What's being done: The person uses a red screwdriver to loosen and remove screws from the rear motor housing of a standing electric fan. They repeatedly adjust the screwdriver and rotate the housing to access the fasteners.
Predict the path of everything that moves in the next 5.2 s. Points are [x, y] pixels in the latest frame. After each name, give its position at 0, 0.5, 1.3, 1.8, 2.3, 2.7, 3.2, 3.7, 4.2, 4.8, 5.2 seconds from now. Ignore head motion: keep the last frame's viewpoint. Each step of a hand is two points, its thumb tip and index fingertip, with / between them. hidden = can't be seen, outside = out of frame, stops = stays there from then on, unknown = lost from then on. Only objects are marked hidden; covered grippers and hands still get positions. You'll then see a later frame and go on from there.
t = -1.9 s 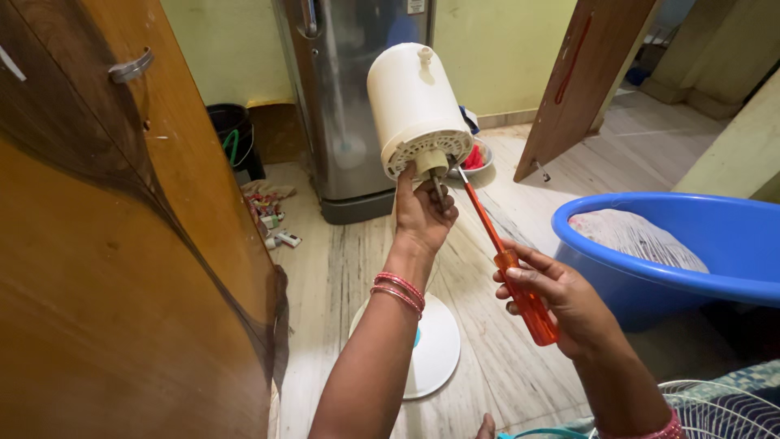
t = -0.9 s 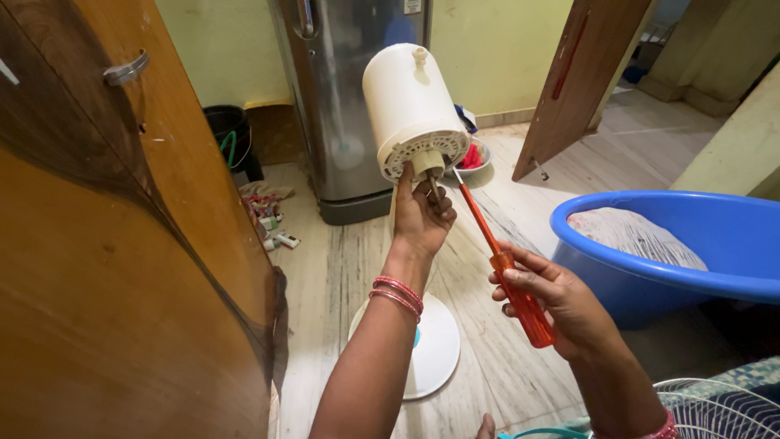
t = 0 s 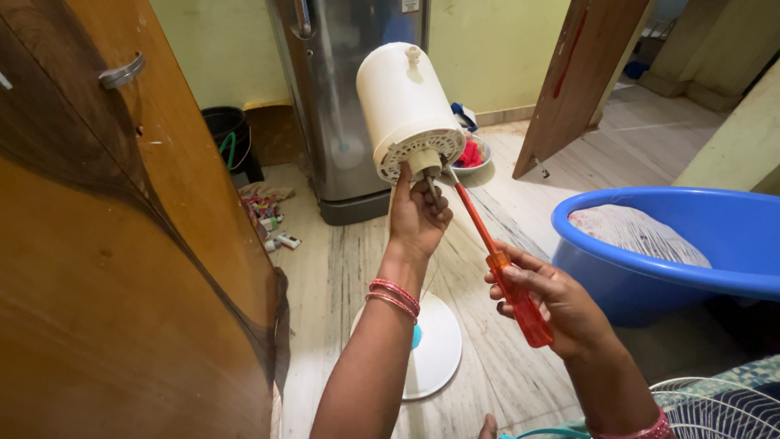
left hand: [398, 162]/[430, 182] [400, 162]/[429, 182] [411, 182]/[447, 175] [440, 185]/[462, 177] [440, 188]/[462, 177] [446, 187]/[471, 180] [454, 184]/[469, 180] [453, 182]/[468, 178] [452, 182]/[468, 178] [454, 184]/[471, 179] [454, 185]/[475, 180]
right hand: [509, 268]/[490, 246] [496, 277]/[492, 243] [494, 272]/[487, 244] [499, 266]/[489, 242] [499, 266]/[487, 243] [499, 266]/[489, 244] [527, 270]/[480, 271] [522, 268]/[480, 270] [519, 269]/[481, 273] [508, 276]/[494, 269] [511, 278]/[497, 269]

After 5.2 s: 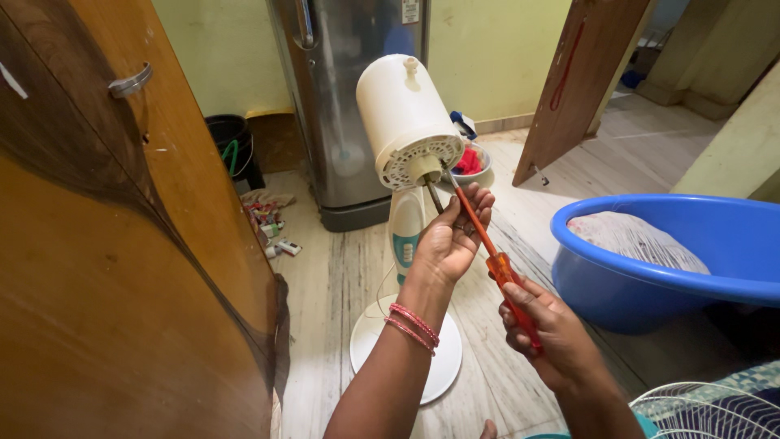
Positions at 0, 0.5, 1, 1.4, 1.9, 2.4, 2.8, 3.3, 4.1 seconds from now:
red screwdriver: [498, 265] [494, 273] [549, 303] [637, 352] [737, 438] outside outside outside outside
small metal screw: hidden [468, 249] [523, 279] [586, 331] [653, 425] outside hidden hidden hidden
left hand: [455, 194]/[474, 189] [463, 204]/[485, 198] [505, 245]/[539, 240] [570, 294]/[608, 295] [655, 401]/[674, 390] outside outside outside outside
right hand: [511, 286]/[497, 277] [499, 290]/[489, 288] [540, 320]/[536, 315] [614, 363]/[614, 357] [702, 435]/[702, 429] outside outside outside outside

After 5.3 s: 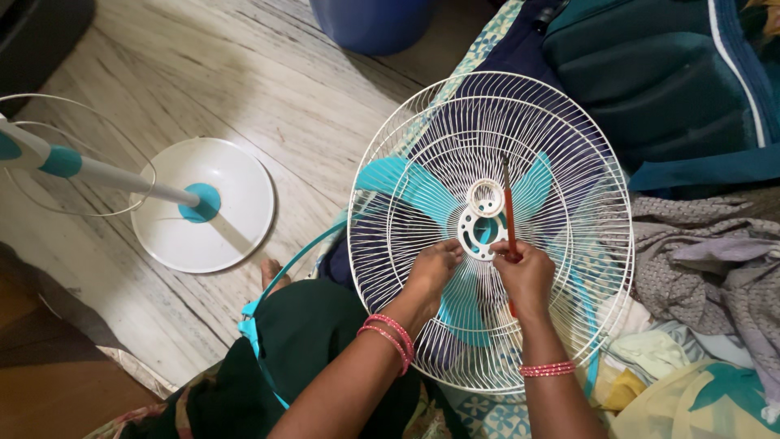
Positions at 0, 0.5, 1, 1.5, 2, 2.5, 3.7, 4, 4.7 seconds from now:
red screwdriver: [511, 239] [494, 232] [462, 218] [432, 191] [450, 190] [472, 198] [433, 147] [182, 183] outside
left hand: [455, 259]/[461, 242] [450, 261]/[460, 244] [447, 261]/[459, 246] [445, 256]/[458, 248] [446, 261]/[458, 249] [447, 260]/[457, 247] [400, 170]/[421, 150] [94, 80]/[113, 31] outside
right hand: [494, 260]/[496, 248] [482, 260]/[484, 248] [454, 240]/[452, 230] [438, 207]/[431, 197] [446, 213]/[441, 198] [455, 212]/[457, 200] [414, 182]/[412, 120] [156, 256]/[117, 156] outside

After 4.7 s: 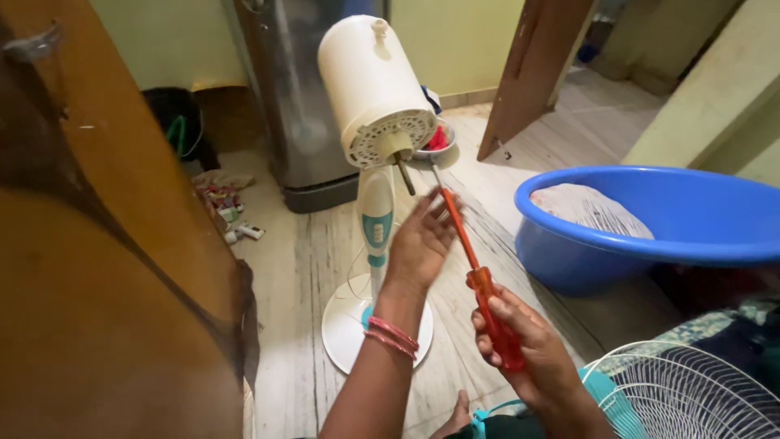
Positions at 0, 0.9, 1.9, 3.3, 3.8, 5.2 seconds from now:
red screwdriver: [479, 278] [468, 262] [468, 261] [472, 260] [476, 256] [463, 258]
left hand: [424, 198]/[440, 189] [366, 151]/[435, 138] [374, 148]/[427, 139] [377, 150]/[427, 142] [378, 150]/[426, 143] [376, 152]/[411, 138]
right hand: [497, 303]/[474, 288] [481, 286]/[470, 276] [481, 283]/[469, 278] [493, 280]/[470, 272] [484, 284]/[481, 264] [493, 278]/[456, 284]

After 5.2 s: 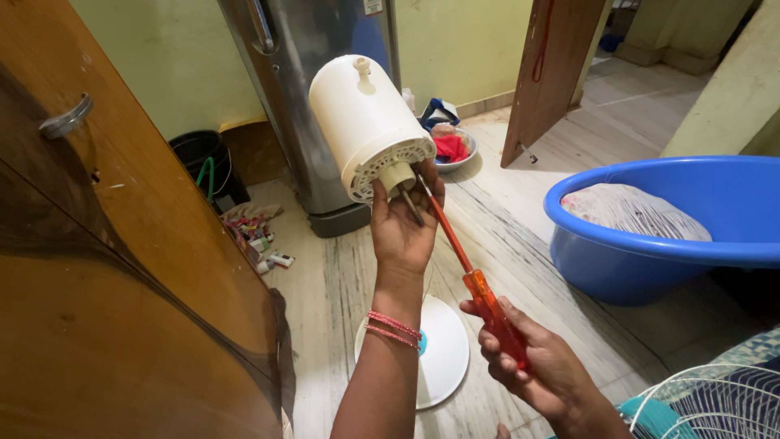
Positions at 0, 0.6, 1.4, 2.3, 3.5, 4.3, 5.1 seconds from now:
left hand: [373, 182]/[408, 163] [378, 211]/[427, 191] [455, 232]/[447, 218] [457, 229]/[449, 211] [453, 229]/[449, 211] [455, 228]/[445, 208] [452, 225]/[442, 209]
right hand: [507, 300]/[469, 309] [496, 306]/[496, 297] [514, 300]/[486, 296] [504, 308]/[491, 286] [514, 291]/[484, 286] [503, 303]/[487, 283] [501, 302]/[480, 286]

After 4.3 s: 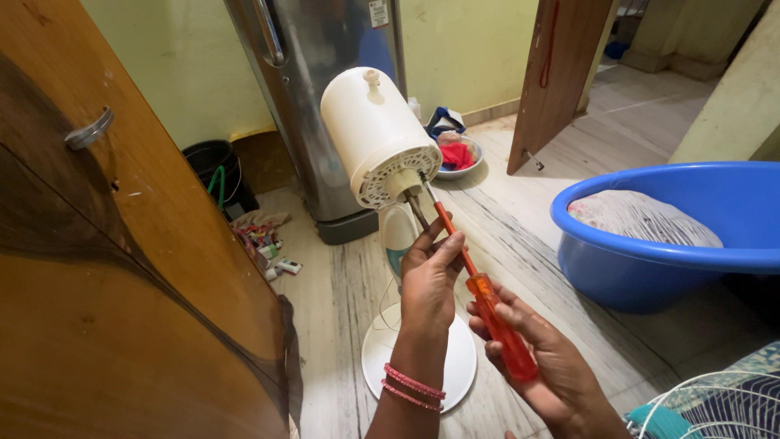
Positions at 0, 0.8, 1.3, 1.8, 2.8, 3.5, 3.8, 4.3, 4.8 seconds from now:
right hand: [506, 308]/[490, 289] [503, 308]/[483, 292] [503, 306]/[485, 286] [504, 308]/[482, 302] [517, 297]/[490, 282] [499, 309]/[480, 288] [511, 294]/[473, 299] [508, 300]/[483, 284] [509, 297]/[478, 295]

